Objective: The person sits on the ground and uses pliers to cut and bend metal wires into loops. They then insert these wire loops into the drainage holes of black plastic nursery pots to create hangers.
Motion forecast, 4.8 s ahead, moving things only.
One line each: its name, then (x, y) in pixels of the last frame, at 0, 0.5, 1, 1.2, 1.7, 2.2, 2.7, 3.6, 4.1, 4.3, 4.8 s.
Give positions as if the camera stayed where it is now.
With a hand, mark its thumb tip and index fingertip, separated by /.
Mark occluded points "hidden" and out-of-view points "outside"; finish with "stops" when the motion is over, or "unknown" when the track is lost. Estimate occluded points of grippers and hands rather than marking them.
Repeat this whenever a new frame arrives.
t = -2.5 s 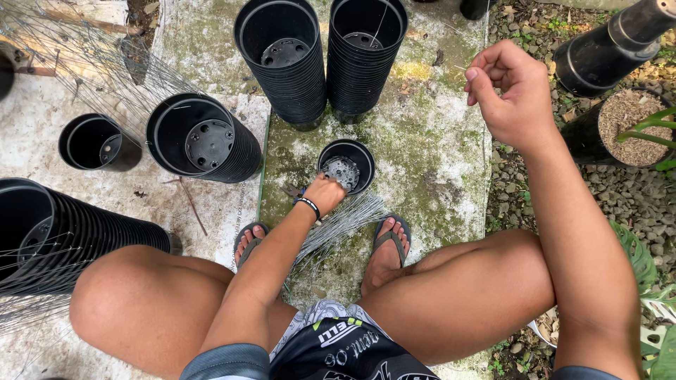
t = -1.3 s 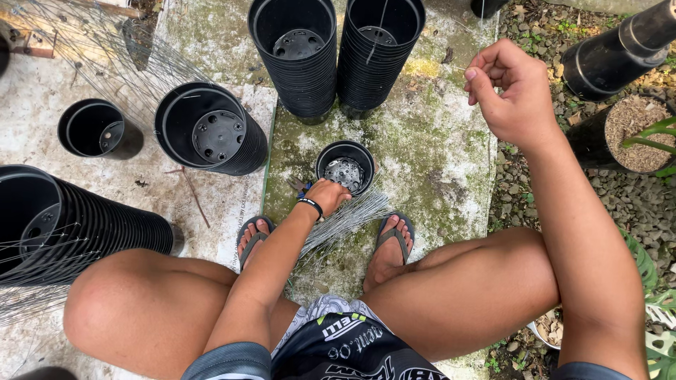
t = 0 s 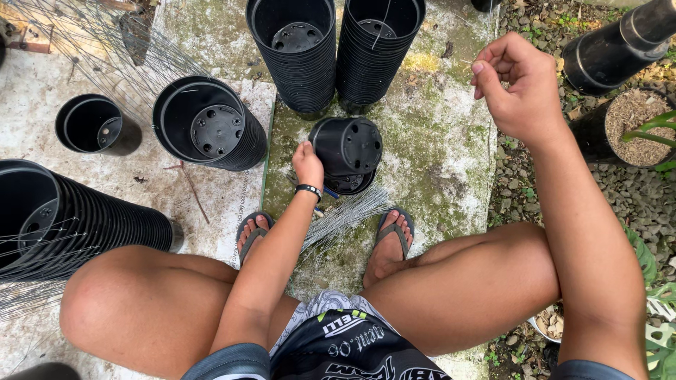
black plastic nursery pot: (345, 147) (339, 147) (335, 155) (331, 162) (329, 153) (330, 149) (336, 160) (392, 91) (400, 90) (380, 73) (409, 108)
three-strand wire hanger: (470, 62) (468, 62) (468, 69) (467, 67) (461, 66) (456, 67) (455, 68) outside outside outside outside
left hand: (304, 129)/(316, 133) (301, 138)/(313, 132) (296, 143)/(305, 142) (292, 142)/(303, 143) (296, 146)/(317, 142) (299, 136)/(316, 136) (294, 135)/(312, 139) (371, 130)/(359, 125) (378, 141)/(370, 135) (384, 139)/(390, 128) (387, 148)/(385, 140)
right hand: (478, 64)/(483, 70) (476, 64)/(482, 71) (475, 69)/(482, 76) (476, 67)/(481, 75) (469, 67)/(475, 74) (464, 66)/(470, 74) (464, 67)/(469, 75) (441, 86)/(444, 86) (451, 76)/(455, 77) (459, 67)/(461, 68) (466, 57)/(468, 59)

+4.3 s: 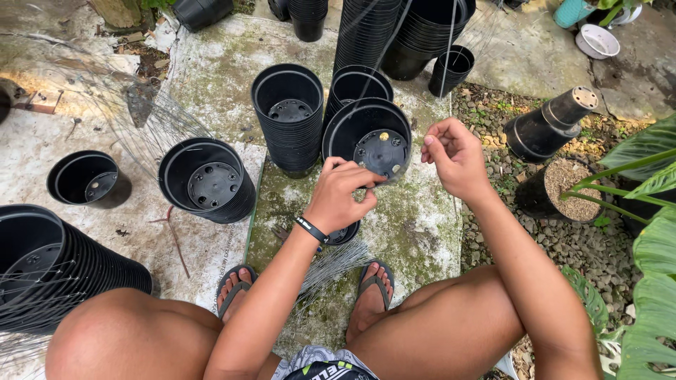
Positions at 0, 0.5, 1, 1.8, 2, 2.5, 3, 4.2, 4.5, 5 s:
black plastic nursery pot: (368, 141) (391, 169) (376, 185) (365, 188) (367, 188) (369, 192) (370, 189) (370, 193) (364, 196) (342, 203)
three-strand wire hanger: (407, 37) (398, 34) (371, 43) (338, 47) (338, 44) (341, 46) (357, 55) (365, 70) (362, 73) (345, 74)
left hand: (371, 193)/(376, 184) (375, 200)/(373, 193) (365, 203)/(375, 179) (257, 118)/(246, 98) (265, 124)/(272, 110) (268, 128)/(271, 116) (270, 122)/(277, 119) (312, 145)/(318, 147) (316, 149)/(322, 151) (298, 149)/(303, 153)
right hand: (427, 139)/(429, 140) (432, 132)/(433, 134) (414, 150)/(414, 150) (409, 161)/(409, 160) (412, 162)/(413, 160) (417, 163)/(417, 160) (416, 161)/(416, 159) (421, 151)/(423, 153) (417, 154)/(419, 155) (401, 163)/(402, 163)

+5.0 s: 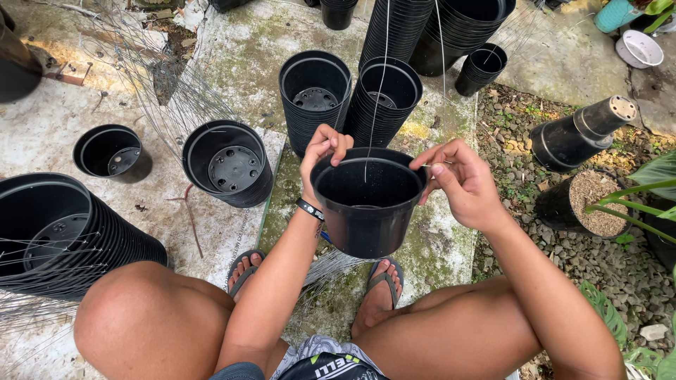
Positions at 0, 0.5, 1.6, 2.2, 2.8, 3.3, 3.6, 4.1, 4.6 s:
black plastic nursery pot: (369, 201) (346, 208) (343, 212) (349, 207) (361, 196) (377, 198) (386, 197) (393, 195) (398, 193)
three-strand wire hanger: (384, 65) (361, 72) (344, 84) (360, 78) (428, 73) (414, 64) (434, 60) (441, 86) (438, 82)
left hand: (327, 142)/(331, 146) (328, 143)/(330, 148) (334, 144)/(336, 152) (321, 139)/(321, 146) (318, 138)/(320, 144) (335, 146)/(338, 154) (347, 153)/(348, 163) (360, 165)/(358, 172) (365, 169)/(360, 178)
right hand: (436, 164)/(437, 164) (425, 186)/(421, 185) (422, 192)/(420, 193) (419, 182)/(415, 182) (420, 169)/(407, 165) (419, 161)/(411, 170) (425, 158)/(414, 164) (417, 171)/(409, 166) (418, 148)/(410, 146)

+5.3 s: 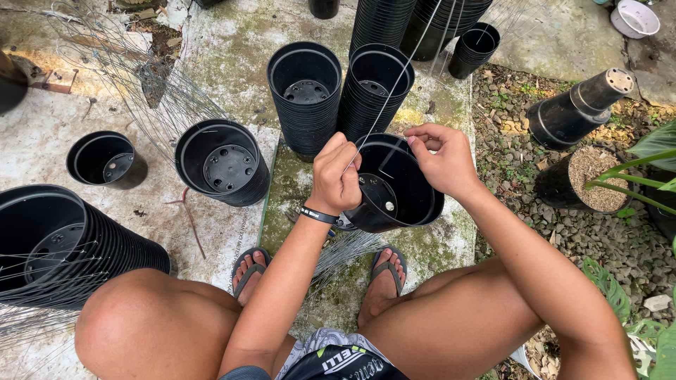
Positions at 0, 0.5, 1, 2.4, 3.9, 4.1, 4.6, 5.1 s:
three-strand wire hanger: (418, 69) (409, 61) (422, 68) (384, 100) (376, 93) (374, 93) (377, 91) (391, 92)
left hand: (351, 162)/(351, 169) (351, 162)/(350, 169) (353, 161)/(352, 168) (359, 142)/(361, 156) (378, 164)/(372, 152) (379, 162)/(373, 149) (378, 158)/(373, 147) (380, 162)/(376, 155)
right hand: (410, 140)/(406, 136) (403, 156)/(405, 132) (407, 144)/(408, 127) (400, 195)/(392, 178) (402, 195)/(398, 181) (400, 198)/(396, 183) (400, 196)/(396, 181) (396, 197)/(396, 188)

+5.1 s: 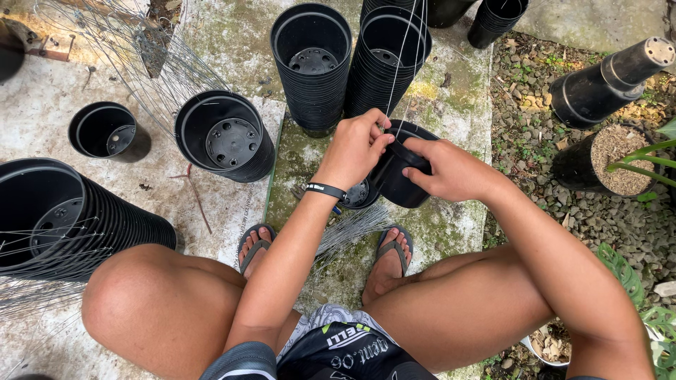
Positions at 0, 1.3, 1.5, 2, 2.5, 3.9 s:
black plastic nursery pot: (405, 164) (402, 160) (405, 158) (406, 144) (417, 113) (361, 121)
three-strand wire hanger: (407, 58) (392, 57) (393, 56) (380, 43) (417, 7) outside
left hand: (391, 136)/(387, 129) (386, 144)/(389, 131) (385, 147)/(387, 134) (391, 148)/(395, 126) (401, 128)/(400, 116) (368, 131)/(355, 109)
right hand: (407, 175)/(407, 165) (407, 174)/(401, 161) (406, 175)/(399, 157) (406, 167)/(405, 156) (417, 145)/(420, 138) (373, 113)/(375, 111)

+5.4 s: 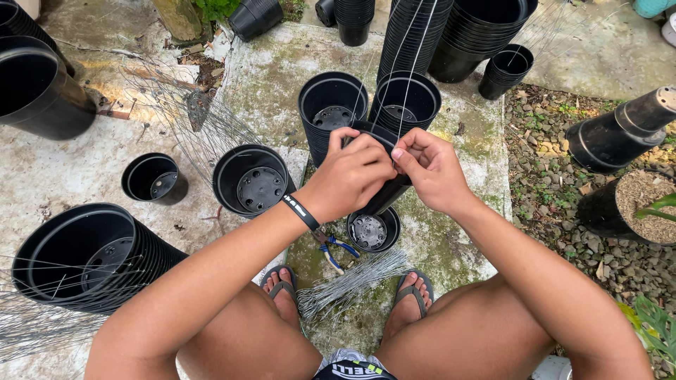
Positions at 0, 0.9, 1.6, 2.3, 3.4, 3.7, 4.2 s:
black plastic nursery pot: (378, 169) (375, 175) (422, 129) (435, 114) (398, 161) (404, 164) (380, 178)
three-strand wire hanger: (399, 69) (330, 98) (314, 70) (322, 65) (432, 37) (421, 36) (466, 75)
left hand: (382, 181)/(387, 177) (373, 195)/(375, 188) (379, 157)/(377, 158) (387, 141)/(378, 129) (354, 129)/(362, 105) (349, 121)/(355, 126) (389, 173)/(380, 168)
right hand: (395, 153)/(396, 154) (390, 205)/(390, 197) (396, 178)/(402, 177) (411, 170)/(412, 169) (446, 176)/(437, 166) (456, 162)/(451, 147) (413, 160)/(413, 150)

